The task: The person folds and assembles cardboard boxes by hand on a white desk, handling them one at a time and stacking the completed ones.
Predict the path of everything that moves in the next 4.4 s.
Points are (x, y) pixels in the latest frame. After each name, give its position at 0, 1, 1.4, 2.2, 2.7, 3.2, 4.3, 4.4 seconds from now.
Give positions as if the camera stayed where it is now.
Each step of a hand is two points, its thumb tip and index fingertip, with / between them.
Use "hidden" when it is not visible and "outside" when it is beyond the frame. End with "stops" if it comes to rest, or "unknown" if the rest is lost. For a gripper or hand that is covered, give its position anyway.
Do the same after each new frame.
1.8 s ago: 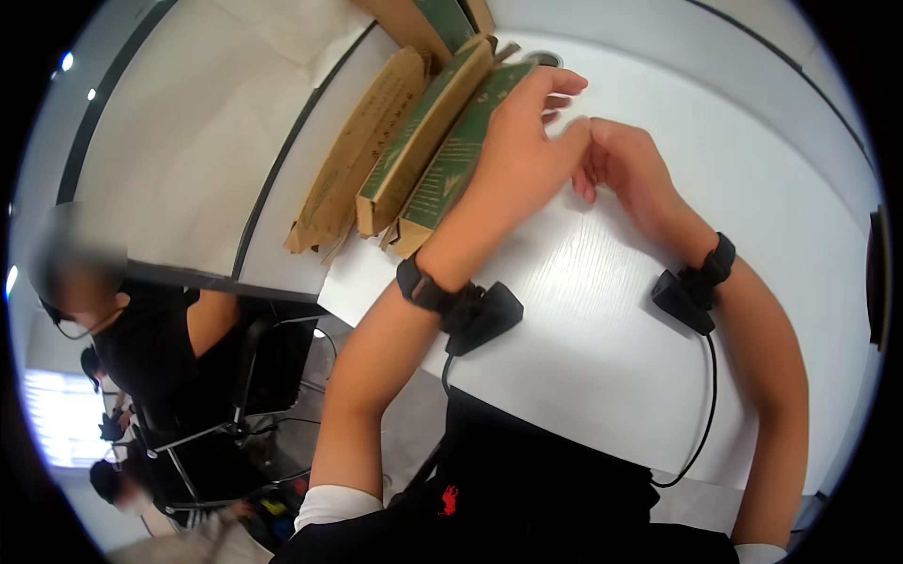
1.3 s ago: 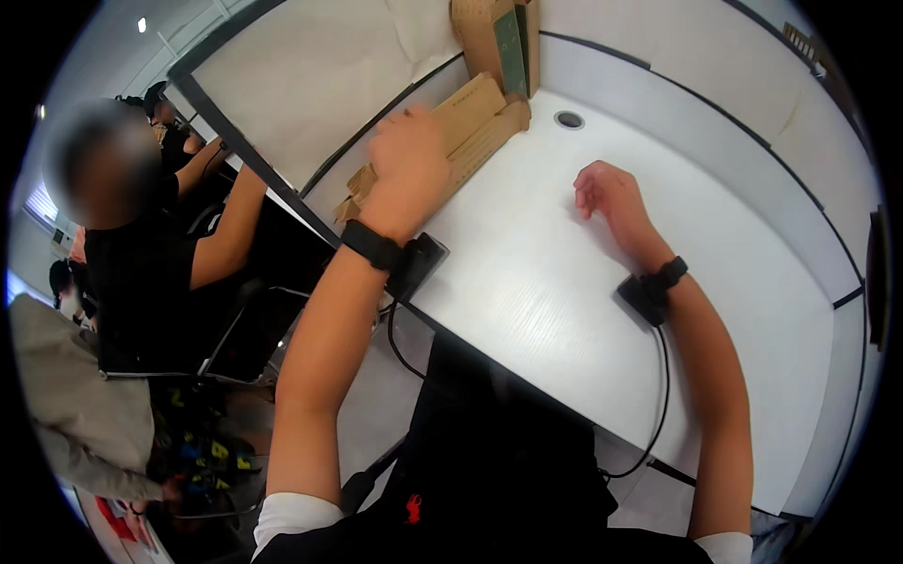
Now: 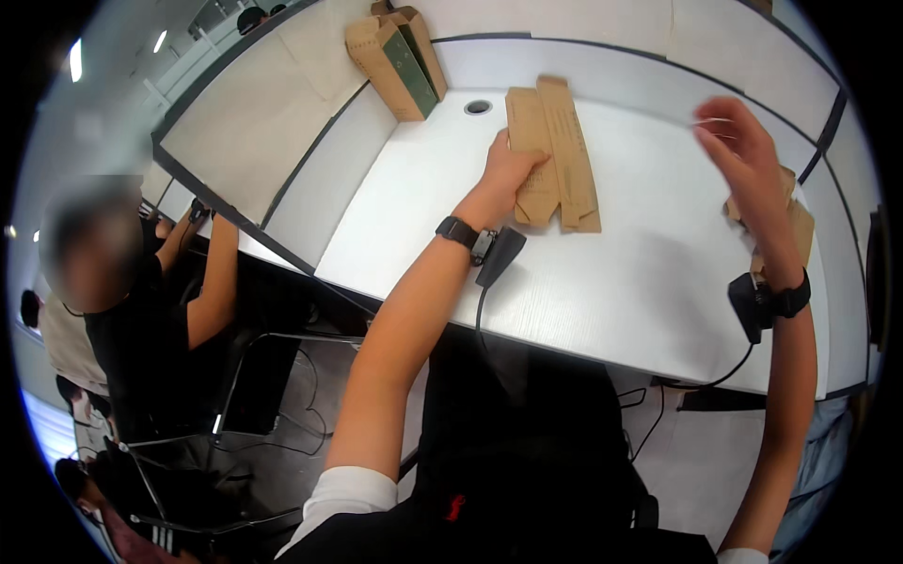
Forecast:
brown cardboard box with green side: (553, 155) (550, 138) (549, 140) (560, 133) (518, 111) (543, 126) (537, 115) (536, 111)
left hand: (553, 152)/(537, 133) (559, 143)/(546, 117) (558, 143)/(544, 116) (566, 136)/(551, 109) (522, 103)/(510, 96) (536, 133)/(514, 115) (503, 134)/(537, 121) (522, 145)/(536, 117)
right hand: (699, 146)/(699, 111) (557, 148)/(564, 243) (464, 280)/(538, 295) (591, 156)/(583, 135) (542, 145)/(553, 103) (548, 168)/(543, 107) (552, 132)/(535, 113) (555, 127)/(540, 107)

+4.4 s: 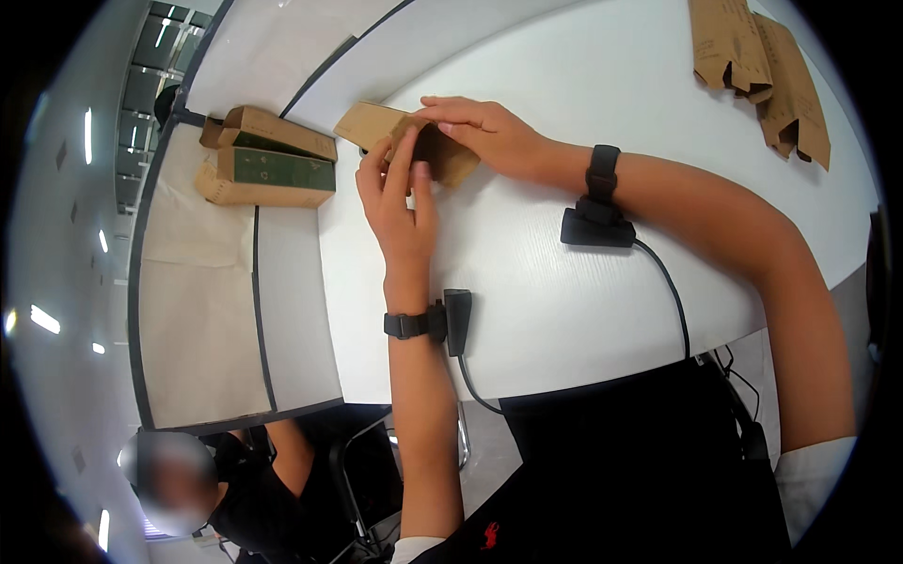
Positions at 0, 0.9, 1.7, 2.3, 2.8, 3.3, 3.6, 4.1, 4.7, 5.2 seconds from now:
brown cardboard box with green side: (402, 138) (393, 137) (409, 117) (409, 117) (413, 114) (413, 116) (417, 114) (424, 110) (528, 88) (735, 85)
brown cardboard box with green side: (268, 175) (268, 175) (268, 175) (268, 175) (268, 175) (268, 175) (268, 175) (268, 175) (271, 174) (286, 154)
left hand: (425, 169)/(413, 132) (427, 164)/(391, 150) (401, 170)/(354, 146) (422, 169)/(399, 154) (418, 171)/(409, 157) (412, 164)/(397, 160) (412, 162)/(381, 143) (412, 171)/(405, 147) (324, 182)/(299, 207) (339, 158)/(321, 184)
right hand: (442, 123)/(413, 113) (437, 149)/(415, 120) (448, 153)/(405, 126) (442, 154)/(404, 148) (454, 154)/(405, 148) (451, 161)/(398, 148) (452, 151)/(407, 94) (442, 158)/(424, 75) (588, 131)/(565, 58) (787, 153)/(801, 95)

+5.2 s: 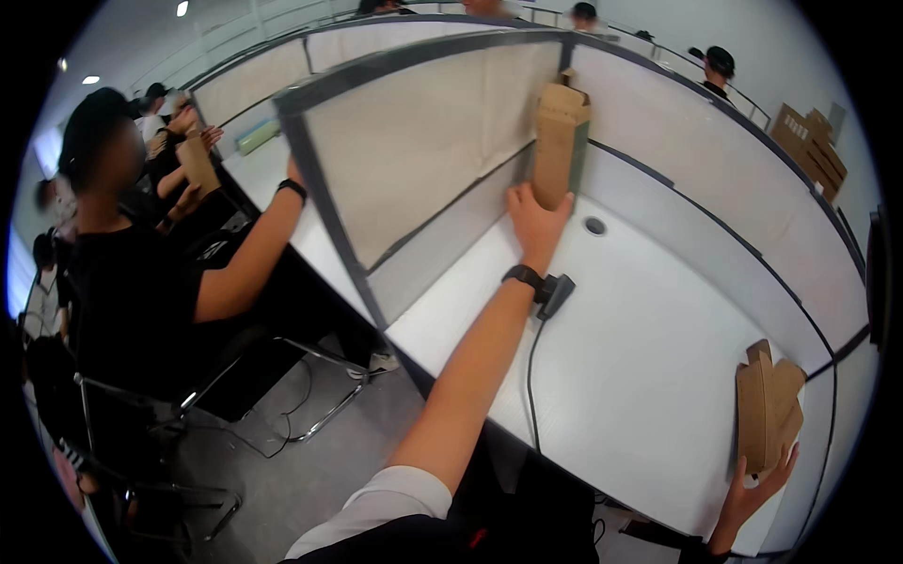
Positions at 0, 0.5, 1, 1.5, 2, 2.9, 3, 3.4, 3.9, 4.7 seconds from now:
brown cardboard box with green side: (559, 148) (609, 234) (639, 263) (671, 275) (661, 258) (671, 250) (679, 251) (666, 255) (709, 299) (709, 299)
brown cardboard box with green side: (568, 132) (568, 132) (568, 132) (568, 132) (568, 132) (568, 132) (556, 124) (564, 128) (585, 199) (623, 210)
left hand: (570, 195)/(534, 185) (589, 248)/(583, 244) (592, 242)/(590, 245) (609, 292)/(618, 237) (618, 274)/(614, 254) (549, 181)/(521, 161) (552, 171)/(512, 148) (563, 166)/(525, 147) (560, 211)/(544, 192) (594, 250)/(570, 212)
right hand: (752, 461)/(786, 441) (604, 327)/(619, 283) (611, 308)/(623, 276) (624, 303)/(651, 271) (621, 299)/(659, 266) (627, 294)/(669, 279) (630, 293)/(673, 280) (637, 298)/(679, 272) (680, 287)/(714, 251) (605, 302)/(634, 260)

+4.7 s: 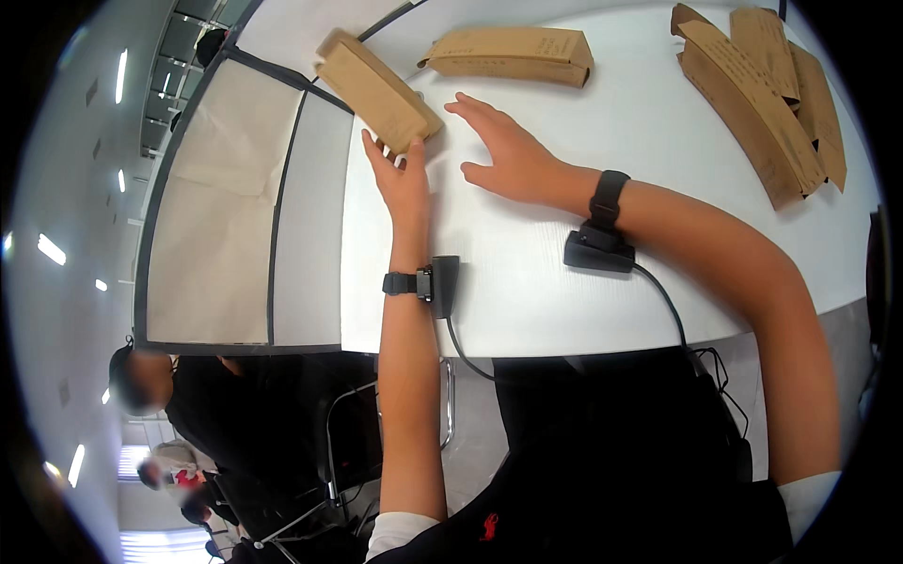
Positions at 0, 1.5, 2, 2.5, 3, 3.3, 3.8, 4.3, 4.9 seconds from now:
brown cardboard box with green side: (378, 93) (404, 117) (443, 92) (456, 80) stops
left hand: (418, 135)/(382, 128) (403, 109)/(386, 123) (411, 93)/(408, 77) (460, 116)/(426, 79) (461, 116)/(428, 80) (464, 123)/(427, 77) (470, 127)/(433, 78) (472, 129)/(436, 77) (460, 121)/(427, 77)
right hand: (468, 162)/(450, 104) (474, 146)/(460, 95) (469, 120)/(456, 73) (472, 108)/(451, 66) (472, 107)/(453, 66) (473, 105)/(456, 67) (477, 101)/(464, 69) (480, 100)/(465, 65) (482, 89)/(459, 67)

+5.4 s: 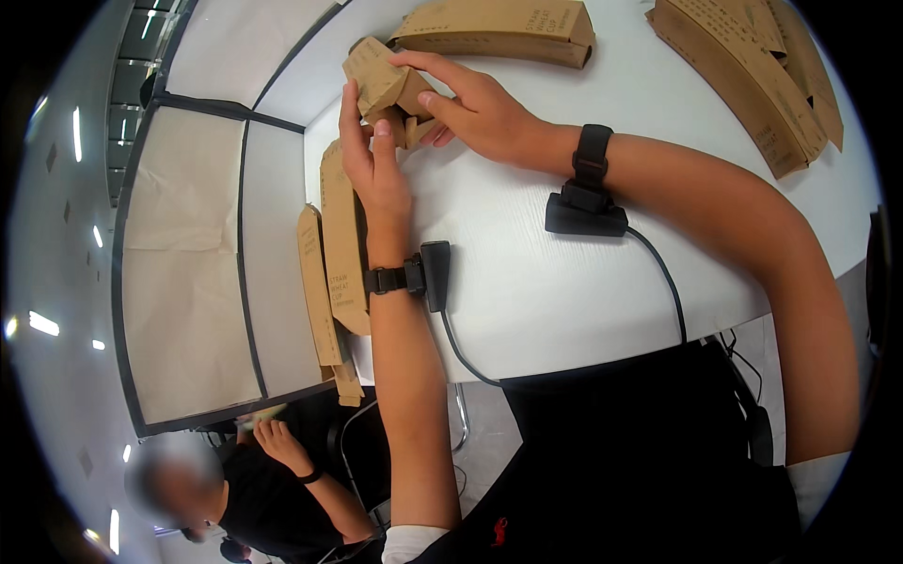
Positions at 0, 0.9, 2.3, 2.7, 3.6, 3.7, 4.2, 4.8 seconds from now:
brown cardboard box with green side: (391, 87) (400, 86) (393, 69) (376, 83) (353, 97) (376, 93) (321, 121) (235, 125)
left hand: (380, 118)/(354, 81) (394, 118)/(361, 78) (395, 101)/(349, 76) (415, 96)/(326, 81) (284, 197)/(315, 159) (299, 200)/(337, 160) (422, 148)/(342, 147) (284, 116)/(257, 148)
right hand: (424, 98)/(395, 64) (423, 116)/(397, 50) (420, 109)/(402, 36) (423, 109)/(398, 40) (418, 110)/(403, 95) (414, 123)/(397, 92) (419, 175)/(397, 91) (430, 170)/(410, 104)

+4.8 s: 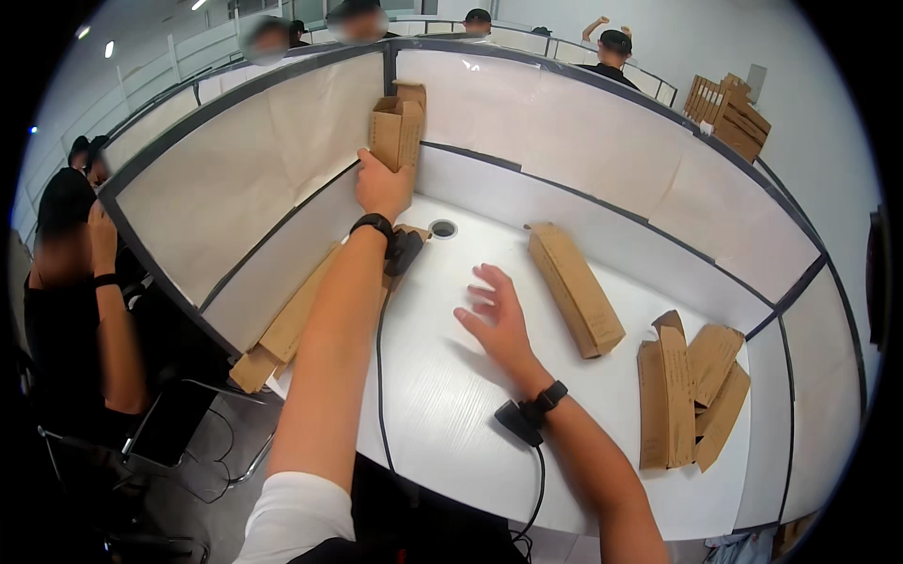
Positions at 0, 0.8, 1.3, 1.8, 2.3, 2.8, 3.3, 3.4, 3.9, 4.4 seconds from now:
brown cardboard box with green side: (576, 289) (576, 289) (576, 288) (576, 243) (410, 237) (378, 186) (394, 170) (396, 167) (385, 163) (386, 166)
brown cardboard box with green side: (395, 134) (412, 147) stops
flattened green and brown box: (289, 321) (287, 313) (334, 287) (493, 335) (504, 346) stops
green and brown cardboard box: (402, 247) (376, 274) (357, 273) (544, 302) (580, 308) stops
left hand: (411, 166)/(374, 156) (369, 311)/(332, 246) (367, 282)/(357, 251) (485, 292)/(473, 254) (405, 230)/(437, 233) (405, 237)/(362, 211) (396, 206)/(372, 203) (402, 202)/(380, 204) (409, 198)/(386, 204) (425, 250)/(401, 255)
right hand: (458, 314)/(487, 267) (467, 307)/(486, 265) (587, 301)/(619, 273) (599, 269)/(573, 261) (437, 243)/(438, 250) (461, 317)/(467, 286) (455, 320)/(458, 304) (456, 321)/(458, 305) (457, 320)/(459, 308) (469, 300)/(471, 288)

